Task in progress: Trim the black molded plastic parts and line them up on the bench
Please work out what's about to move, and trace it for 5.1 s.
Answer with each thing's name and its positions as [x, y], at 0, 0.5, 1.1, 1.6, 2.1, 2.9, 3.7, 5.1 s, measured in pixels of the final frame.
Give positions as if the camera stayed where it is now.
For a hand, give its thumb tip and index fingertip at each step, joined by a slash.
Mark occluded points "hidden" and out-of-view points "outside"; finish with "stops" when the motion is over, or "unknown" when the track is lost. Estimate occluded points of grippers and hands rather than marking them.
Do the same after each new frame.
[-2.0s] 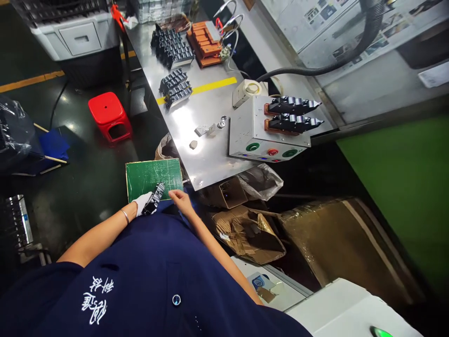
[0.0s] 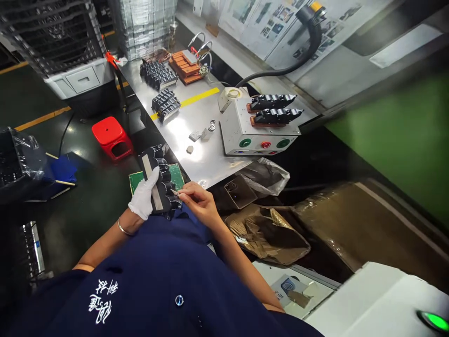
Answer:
black molded plastic part: [159, 182] [160, 180] [159, 183] [159, 178] [159, 180] [162, 186] [166, 193] [157, 183]
small trimming knife: [176, 193] [189, 189] [185, 190] [196, 188] [183, 200] [186, 184] [189, 193] [178, 169]
left hand: [159, 167]/[166, 173] [160, 168]/[168, 173] [159, 174]/[164, 172] [162, 180]/[165, 178] [167, 183]/[169, 181] [157, 179]/[162, 174] [162, 184]/[168, 179] [154, 181]/[160, 170]
right hand: [183, 195]/[180, 196] [190, 188]/[186, 188] [187, 187]/[186, 195] [201, 191]/[199, 196] [173, 213]/[191, 211] [189, 187]/[186, 191] [190, 202]/[210, 205] [181, 171]/[173, 170]

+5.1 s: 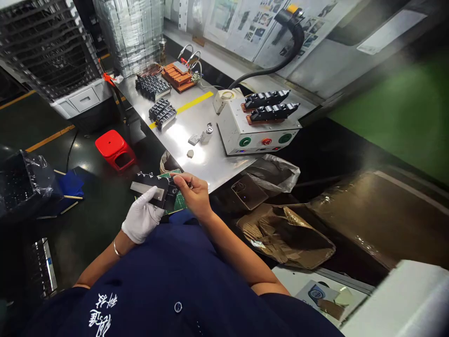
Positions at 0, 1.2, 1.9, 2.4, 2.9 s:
black molded plastic part: [156, 191] [150, 189] [148, 190] [149, 195] [129, 187]
small trimming knife: [173, 176] [174, 185] [172, 188] [185, 177] [168, 191]
left hand: [152, 189]/[158, 178] [146, 185]/[154, 174] [147, 189]/[152, 177] [150, 194]/[153, 182] [146, 190]/[137, 174]
right hand: [175, 177]/[169, 177] [176, 188]/[169, 191] [175, 189]/[170, 192] [187, 174]/[182, 181] [170, 193]/[167, 200]

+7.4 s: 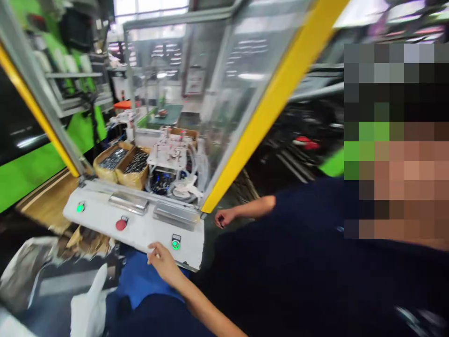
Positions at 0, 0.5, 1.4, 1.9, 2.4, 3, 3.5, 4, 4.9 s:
right hand: [148, 257]/[147, 250] [148, 263]/[149, 247] [137, 289]/[140, 274] unknown

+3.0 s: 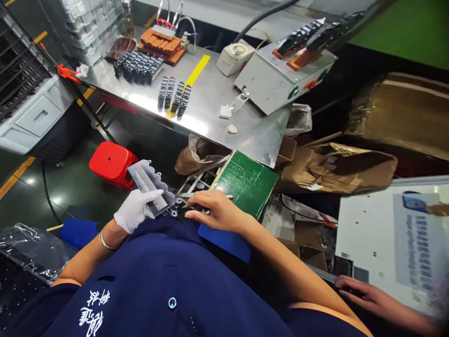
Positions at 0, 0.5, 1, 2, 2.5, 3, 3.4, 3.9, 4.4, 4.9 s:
black molded plastic part: [152, 188] [180, 152] [180, 124] [186, 115] [209, 109] [201, 100] [193, 92] [184, 90] stops
small trimming knife: [188, 203] [205, 161] [207, 119] [201, 120] [205, 107] [208, 96] [210, 88] [195, 89] [196, 82] [196, 85]
left hand: [165, 190]/[166, 186] [189, 151]/[190, 149] [189, 124]/[191, 124] [182, 105]/[182, 111] [205, 100]/[201, 106] unknown
right hand: [184, 216]/[190, 213] [200, 170]/[212, 168] [196, 138]/[208, 142] [180, 116]/[196, 106] [210, 99]/[216, 104] [216, 92]/[213, 95] [214, 84]/[208, 88] [197, 85]/[193, 91] [200, 76]/[193, 91] [199, 80]/[193, 94]

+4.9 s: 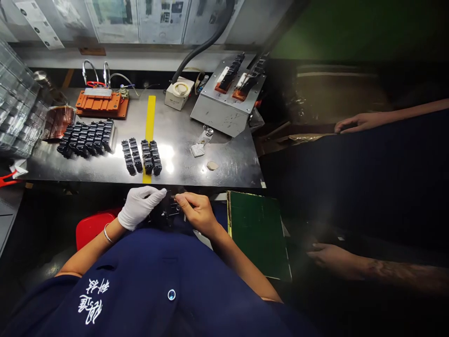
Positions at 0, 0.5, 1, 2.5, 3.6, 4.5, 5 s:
black molded plastic part: [164, 211] [165, 212] [165, 211] [166, 206] [161, 202] stops
small trimming knife: [174, 198] [183, 207] [180, 206] [181, 202] [179, 195] [180, 208] [178, 209]
left hand: [164, 190]/[160, 200] [168, 191]/[161, 202] [167, 190]/[161, 200] [166, 182]/[154, 198] [161, 175]/[162, 185] [164, 178]/[155, 194] [158, 180]/[152, 196]
right hand: [177, 197]/[174, 207] [188, 205]/[185, 217] [183, 205]/[185, 217] [178, 208]/[189, 211] [181, 193]/[178, 197] [181, 207]/[186, 220] [168, 222]/[185, 221]

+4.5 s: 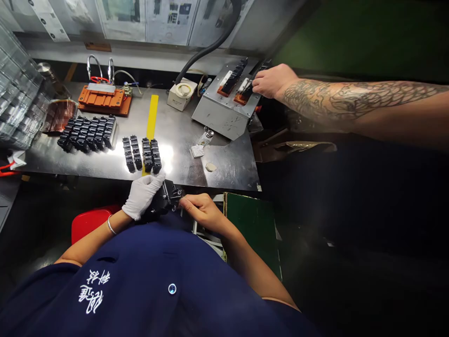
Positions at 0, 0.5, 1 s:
small trimming knife: [180, 203] [178, 204] [136, 185]
right hand: [181, 202]/[185, 216] [168, 216]/[184, 216] [140, 202]/[141, 193]

